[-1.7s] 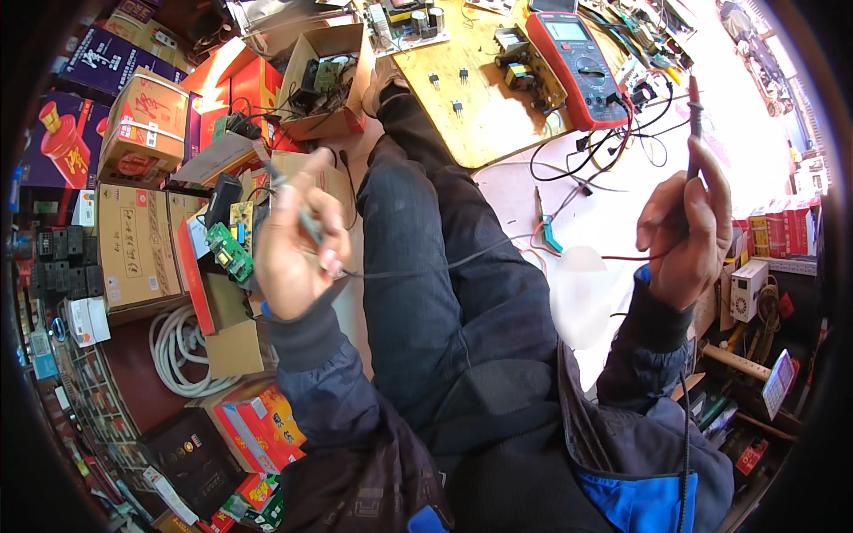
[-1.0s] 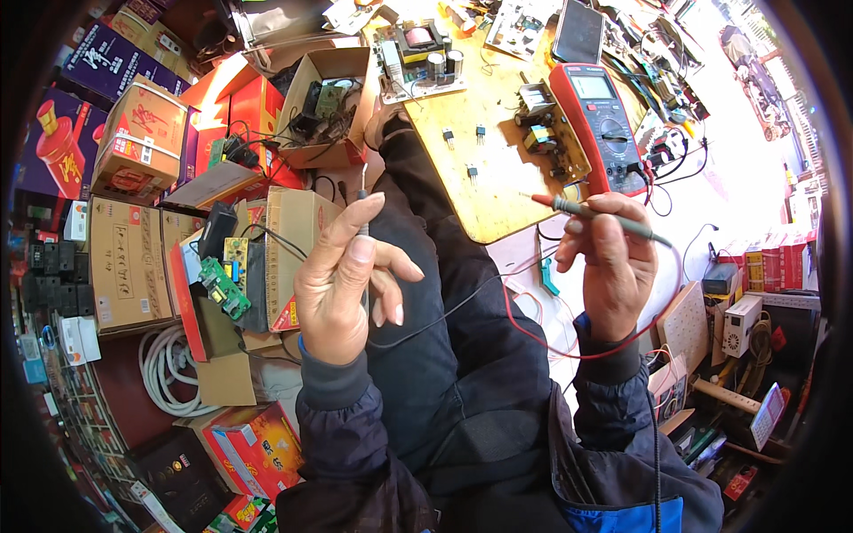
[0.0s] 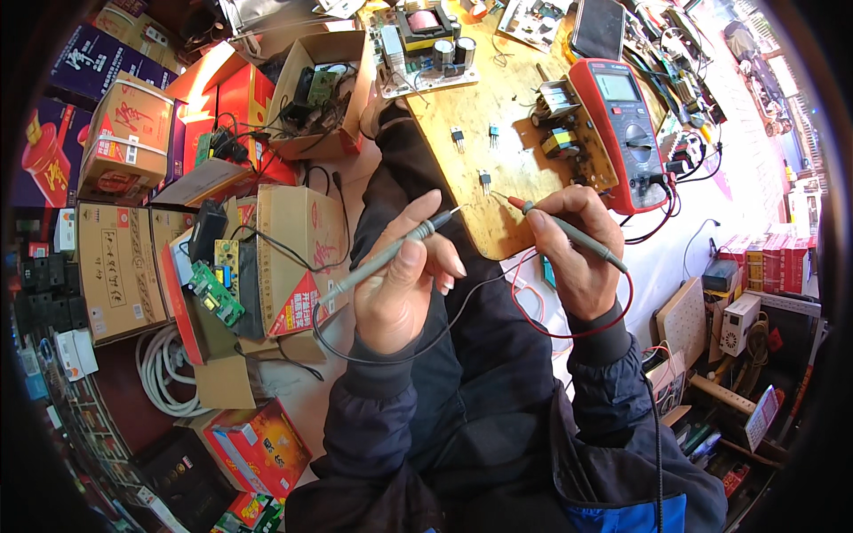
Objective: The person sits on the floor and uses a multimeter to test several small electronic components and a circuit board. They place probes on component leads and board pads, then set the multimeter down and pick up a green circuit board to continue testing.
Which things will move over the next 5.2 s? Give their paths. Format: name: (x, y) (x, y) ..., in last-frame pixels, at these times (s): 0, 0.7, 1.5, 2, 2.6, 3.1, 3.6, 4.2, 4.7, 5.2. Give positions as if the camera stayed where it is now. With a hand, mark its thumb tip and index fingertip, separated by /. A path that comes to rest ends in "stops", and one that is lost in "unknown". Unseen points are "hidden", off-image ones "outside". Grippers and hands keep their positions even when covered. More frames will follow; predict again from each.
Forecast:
grey multimeter probe with red tip and lead: (565, 231) (563, 229) (565, 230) (565, 230) (566, 228) (564, 228) (572, 268) (492, 333) (493, 337) (493, 346)
grey multimeter probe with black tip and lead: (384, 257) (408, 237) (409, 237) (412, 238) (412, 237) (412, 237) (423, 305) (502, 300) (515, 322) (519, 331)
left hand: (410, 250)/(430, 197) (447, 217)/(443, 201) (447, 215)/(444, 202) (453, 216)/(448, 202) (453, 216)/(447, 201) (451, 215)/(445, 200) (459, 271)/(451, 238) (491, 370)/(506, 246) (507, 346)/(508, 261) (493, 325)/(469, 243)
right hand: (537, 217)/(543, 213) (535, 217)/(540, 214) (535, 217)/(541, 216) (534, 218)/(541, 216) (536, 217)/(540, 214) (534, 217)/(539, 214) (545, 263)/(558, 244) (521, 358)/(491, 337) (543, 345)/(548, 300) (519, 341)/(514, 312)

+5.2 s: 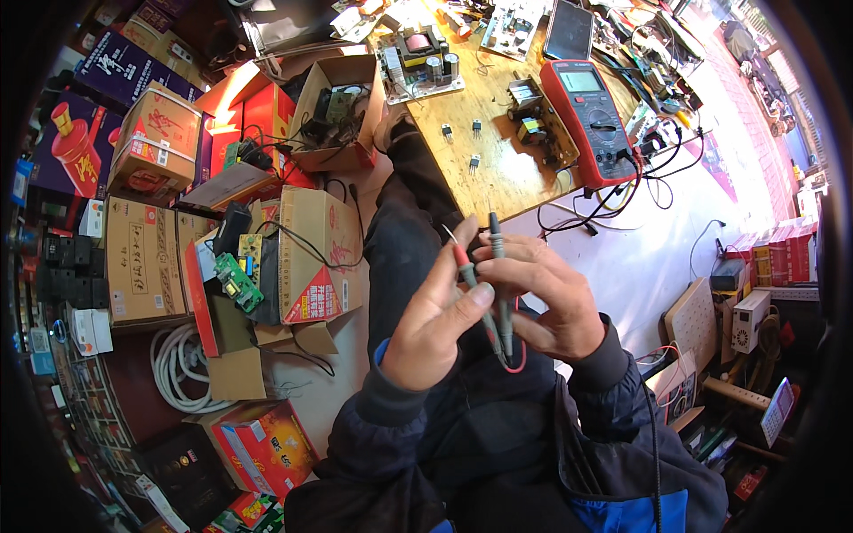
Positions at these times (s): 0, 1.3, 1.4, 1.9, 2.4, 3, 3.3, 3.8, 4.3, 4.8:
grey multimeter probe with red tip and lead: (480, 298) (330, 232) (348, 226) (405, 212) (407, 208) (410, 207) stops
grey multimeter probe with black tip and lead: (501, 282) (700, 214) (661, 210) (553, 200) (547, 202) stops
left hand: (476, 273)/(457, 213) (328, 215)/(360, 183) (359, 207)/(380, 180) (429, 195)/(426, 191) (429, 192)/(428, 191) (432, 191)/(431, 190) stops
right hand: (505, 298)/(492, 260) (701, 219)/(699, 183) (659, 213)/(656, 182) (527, 195)/(533, 183) (520, 193)/(525, 189) (520, 188)/(523, 189) stops

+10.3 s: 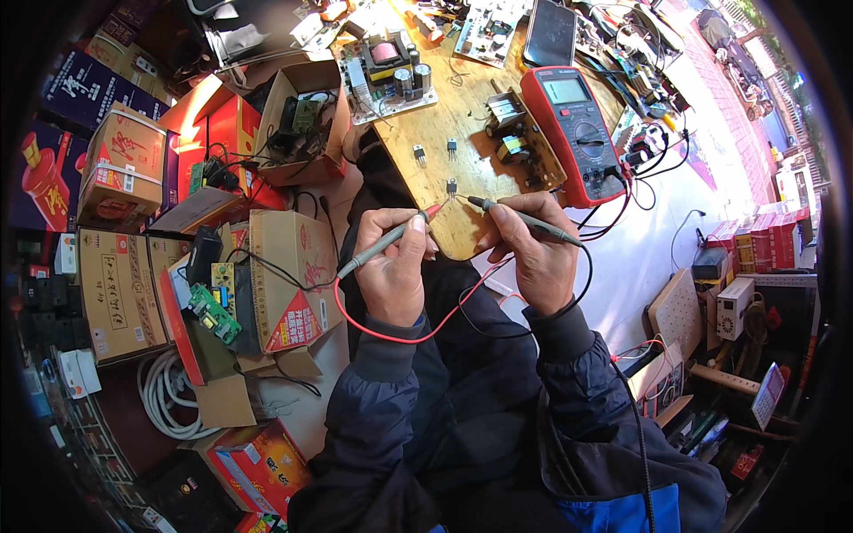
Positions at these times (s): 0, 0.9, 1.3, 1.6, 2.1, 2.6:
grey multimeter probe with black tip and lead: (526, 219) (530, 201) (529, 200) (531, 204) (527, 210) (526, 210)
right hand: (500, 210)/(500, 210) (503, 186)/(503, 203) (505, 185)/(504, 199) (509, 195)/(504, 193) (523, 206)/(515, 206) (521, 206)/(515, 209)

